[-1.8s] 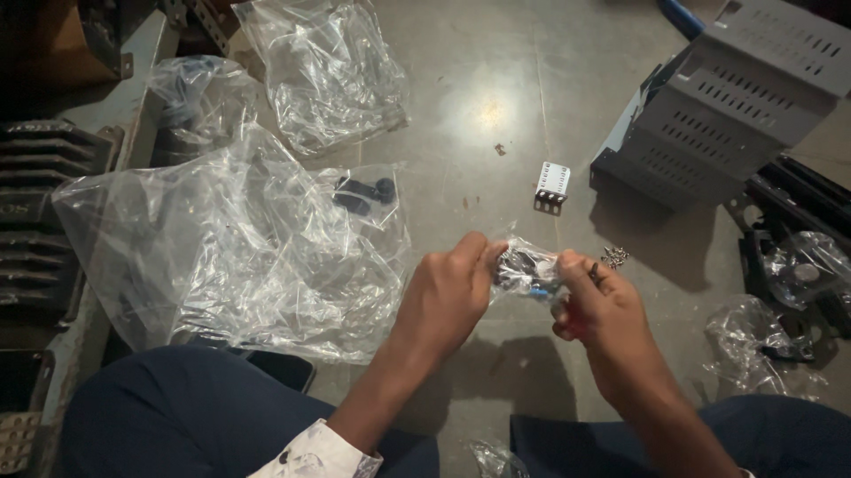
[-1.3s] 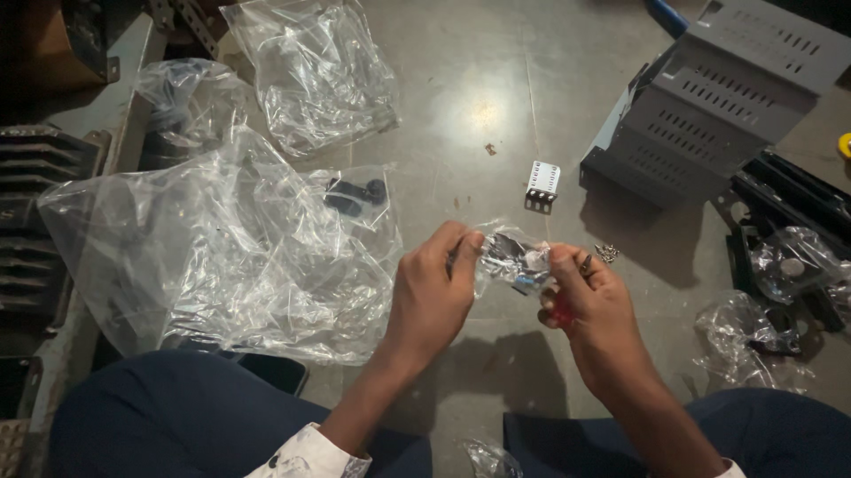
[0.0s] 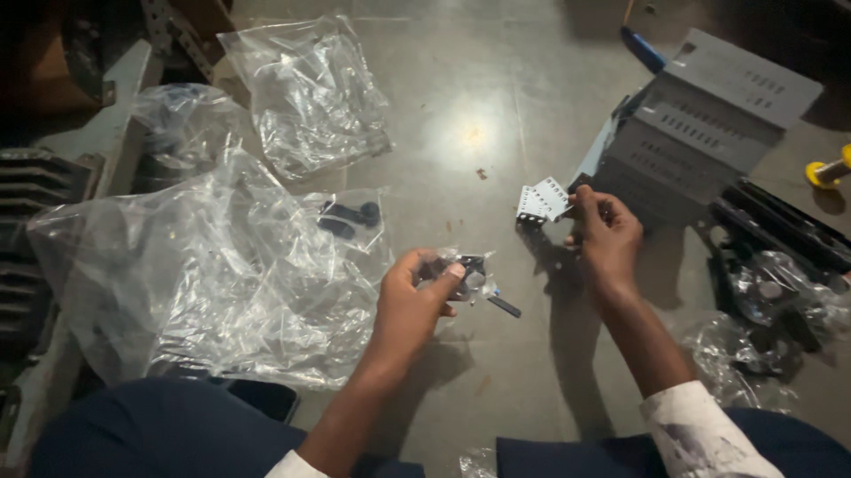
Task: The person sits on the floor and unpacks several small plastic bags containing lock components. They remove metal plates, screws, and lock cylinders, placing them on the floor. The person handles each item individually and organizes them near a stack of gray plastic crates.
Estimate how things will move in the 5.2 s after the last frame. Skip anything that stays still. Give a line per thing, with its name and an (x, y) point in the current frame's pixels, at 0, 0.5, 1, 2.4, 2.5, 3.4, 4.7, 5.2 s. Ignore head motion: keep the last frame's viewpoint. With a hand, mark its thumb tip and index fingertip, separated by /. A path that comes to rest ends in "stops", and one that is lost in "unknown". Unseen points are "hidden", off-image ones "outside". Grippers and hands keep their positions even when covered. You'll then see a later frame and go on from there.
red stubby screwdriver: hidden hidden hidden (563, 270) (567, 271) (503, 312) (496, 287) (499, 290)
small clear outer parts bag: (460, 276) (465, 277) (466, 268) (449, 264) (390, 247) hidden hidden hidden
small clear inner parts pouch: hidden hidden hidden (539, 225) (541, 224) (465, 273) (464, 273) (471, 275)
white perforated metal plate: (552, 198) (539, 204) (527, 204) stops
left hand: (457, 267)/(453, 263) (459, 269)/(457, 269) (458, 259)/(458, 259) (417, 246)/(419, 251) (365, 245)/(362, 247) (448, 238)/(457, 257) (452, 245)/(453, 255) (464, 260)/(464, 250)
right hand: (583, 189)/(573, 203) (551, 209)/(547, 217) (509, 244)/(496, 243) (571, 218)/(566, 233) (574, 218)/(570, 234) (498, 254)/(488, 260) (473, 291)/(478, 261) (477, 283)/(483, 258)

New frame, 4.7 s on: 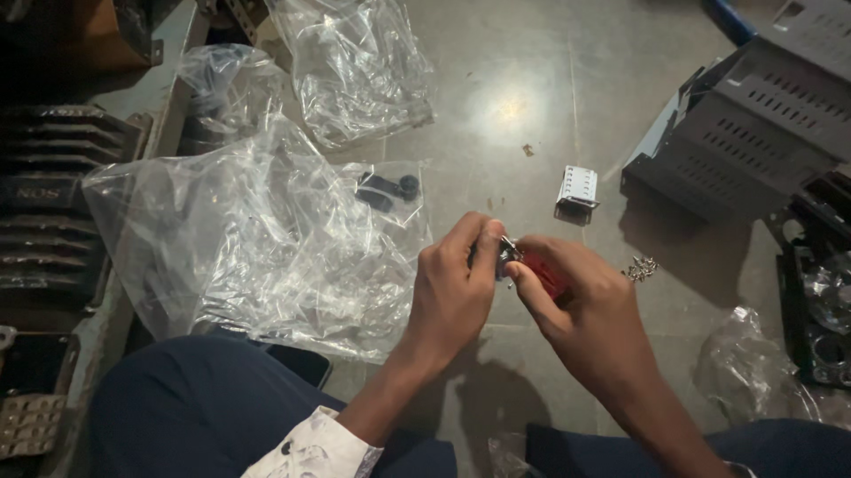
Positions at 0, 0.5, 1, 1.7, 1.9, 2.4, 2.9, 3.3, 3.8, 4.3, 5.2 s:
red stubby screwdriver: (539, 272) (545, 276) (549, 271) (555, 263) hidden hidden hidden (548, 282) (570, 262) hidden hidden
small clear inner parts pouch: (505, 255) (513, 258) (524, 258) (505, 271) (497, 265) (490, 268) (499, 278) (490, 279) (528, 256) (524, 257) (520, 265)
left hand: (495, 225)/(494, 236) (506, 242)/(507, 231) (510, 252)/(510, 239) (494, 231)/(489, 248) (485, 225)/(493, 247) (473, 219)/(491, 241) (496, 229)/(504, 225) (493, 226)/(501, 225) (531, 262)/(511, 242) (510, 243)/(498, 246) (508, 260)/(509, 247)
right hand: (514, 274)/(521, 243) (518, 266)/(527, 240) (580, 233)/(595, 227) (520, 268)/(523, 265) (515, 273)/(521, 269) (503, 275)/(506, 270) (523, 264)/(512, 260) (510, 280)/(506, 274) (543, 247)/(531, 258) (533, 253)/(527, 263) (528, 261)/(527, 260)

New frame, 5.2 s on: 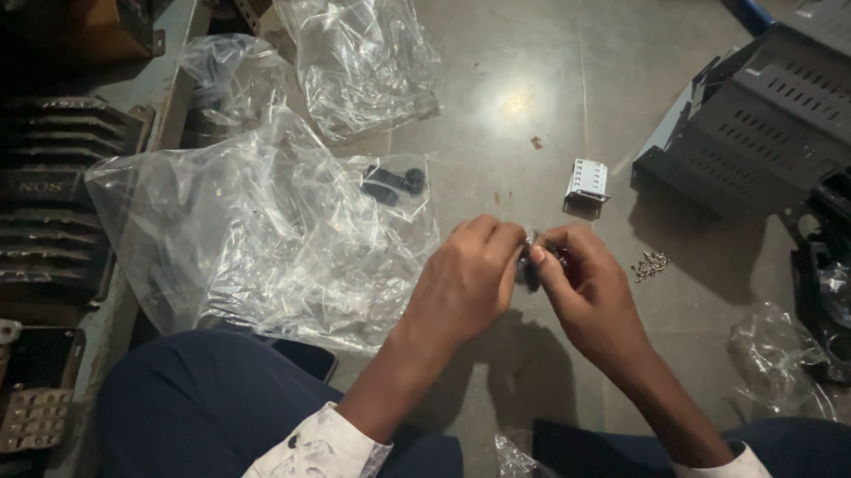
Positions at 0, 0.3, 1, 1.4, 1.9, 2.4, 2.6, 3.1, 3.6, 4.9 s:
red stubby screwdriver: hidden hidden hidden hidden (528, 267) (528, 330) stops
small clear inner parts pouch: (528, 260) (516, 250) (529, 260) (518, 262) (492, 251) (543, 255) (545, 258) (534, 245) (482, 229) (472, 215)
dark gray mounting plate: hidden hidden hidden hidden hidden (550, 253) (549, 259) (548, 273) (546, 259) (542, 244)
left hand: (516, 255)/(517, 242) (498, 236)/(491, 228) (511, 251)/(500, 254) (497, 232)/(514, 244) (476, 231)/(479, 235) (534, 249)/(528, 236) (536, 251)/(527, 245) (517, 226)/(512, 237) (464, 204)/(463, 212) (473, 223)/(454, 187)
right hand: (536, 256)/(535, 255) (529, 259)/(529, 257) (545, 248)/(543, 250) (550, 247)/(537, 264) (523, 285)/(534, 279) (584, 237)/(559, 246) (577, 236)/(544, 238) (567, 230)/(538, 236) (555, 238)/(554, 243) (579, 254)/(570, 231)

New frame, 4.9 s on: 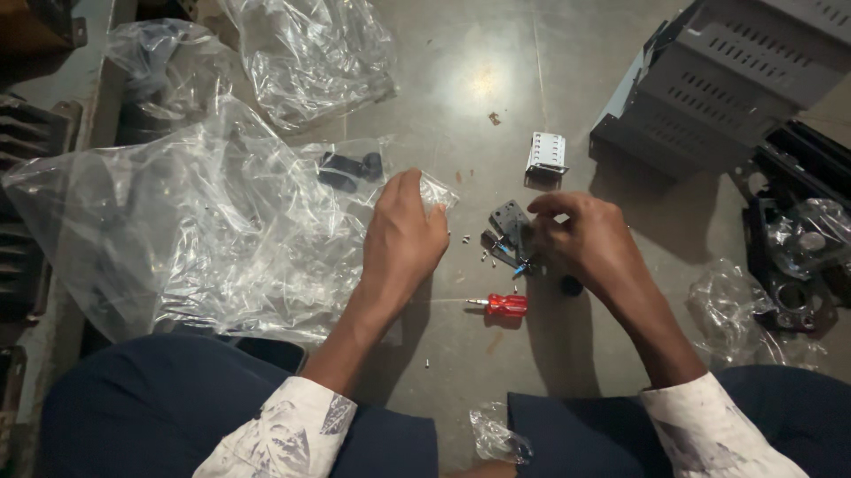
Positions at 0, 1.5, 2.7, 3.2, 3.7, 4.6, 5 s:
dark gray mounting plate: (509, 220) (517, 220) (513, 221) (517, 212) (514, 218) (514, 187) (583, 193)
round black knob: (570, 284) (570, 284) (596, 243) hidden hidden hidden (581, 258)
flat gray metal strip: hidden (525, 247) (525, 247) hidden hidden (533, 214) hidden
left hand: (438, 205)/(417, 170) (500, 212)/(497, 204) (516, 223)/(502, 192) (513, 238)/(502, 207) (514, 238)/(504, 196) (520, 208)/(510, 174) (578, 218)/(576, 185)
right hand: (545, 228)/(536, 206) (619, 212)/(601, 225) (598, 209)/(587, 221) (556, 273)/(566, 286) (553, 368)/(565, 356) (546, 291)/(557, 304) (590, 226)/(566, 237)

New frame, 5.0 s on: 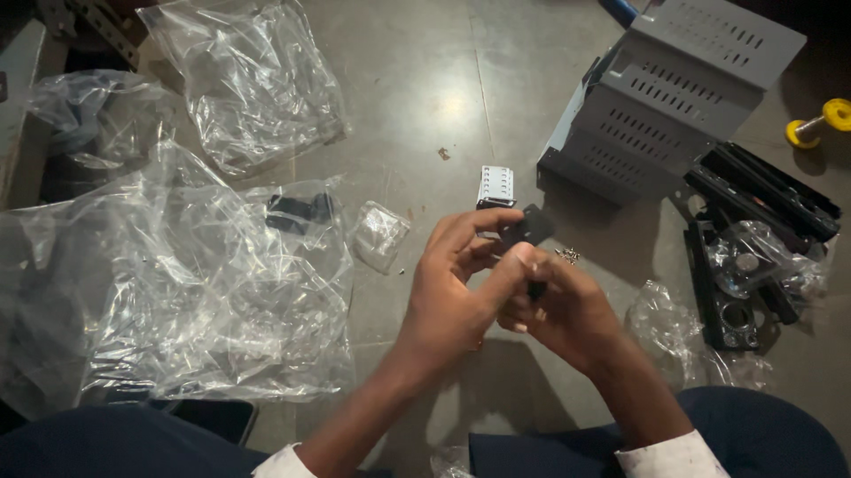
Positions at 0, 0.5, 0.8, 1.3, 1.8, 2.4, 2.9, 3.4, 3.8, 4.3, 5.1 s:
dark gray mounting plate: (528, 226) (524, 229) (494, 207) (495, 209) (493, 212) (528, 275) (544, 263) (473, 344) (475, 331) (396, 359) (334, 228)
round black knob: (536, 287) (523, 276) (526, 261) (531, 260) (534, 251) hidden hidden hidden hidden hidden hidden
large clear bag with black parts: (275, 285) (275, 285) (275, 285) (275, 285) (275, 285) (275, 285) (275, 285) (275, 285) (272, 296) (305, 292) (283, 257)
left hand: (523, 253)/(520, 219) (520, 250)/(507, 217) (485, 223)/(478, 201) (486, 230)/(476, 204) (490, 233)/(475, 205) (540, 307)/(523, 226) (267, 399)/(264, 293) (255, 352)/(267, 297) (246, 324)/(244, 297) (310, 308)/(289, 291) (274, 290)/(233, 319)
right hand: (542, 255)/(520, 267) (539, 236)/(495, 246) (556, 218)/(496, 233) (551, 221)/(499, 228) (550, 221)/(506, 225) (540, 237)/(515, 240) (548, 229)/(525, 239) (466, 301)/(441, 325) (464, 295)/(442, 318) (384, 324)/(365, 334) (335, 189)/(325, 189)

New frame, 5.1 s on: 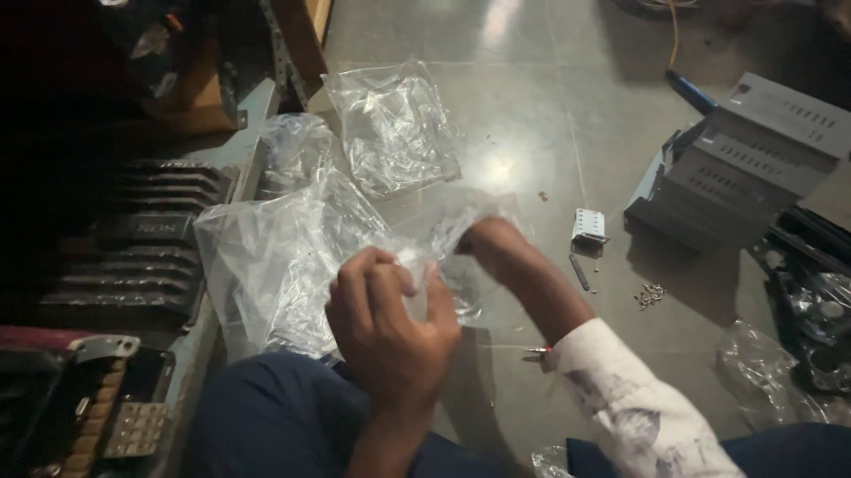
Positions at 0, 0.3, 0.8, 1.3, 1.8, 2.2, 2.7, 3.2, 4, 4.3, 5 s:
red stubby screwdriver: (544, 352) (544, 352) (544, 352) (544, 352) (544, 352) (544, 352) (544, 352) (544, 352) (544, 352) (552, 351) (593, 305)
dark gray mounting plate: (454, 244) (438, 215) (437, 201) (433, 200) (430, 198) (427, 197) hidden hidden hidden hidden hidden
large clear bag with black parts: (439, 252) (424, 237) (437, 215) (469, 235) (478, 233) (449, 221) (503, 260) stops
small clear packet of lock parts: (823, 308) (823, 308) (823, 308) (823, 308) (823, 308) (823, 308) (823, 308) (839, 309) (604, 295) (547, 276) (574, 285)
left hand: (432, 275)/(409, 290) (416, 244)/(365, 255) (350, 221)/(296, 220) (358, 256)/(339, 238) (400, 239)/(396, 219) (349, 218)/(339, 207) (275, 281)/(248, 268) (291, 216)/(292, 228) (578, 283)/(571, 271) (522, 256)/(521, 257) (549, 283)/(540, 274)
right hand: (446, 217)/(435, 216) (427, 205)/(421, 203) (433, 144)/(445, 139) (497, 212)/(483, 147) (480, 233)/(474, 139) (611, 230)/(592, 207) (618, 310)/(614, 301) (839, 314)/outside (614, 308)/(619, 299) (553, 367)/(551, 343) (572, 321)/(580, 300)

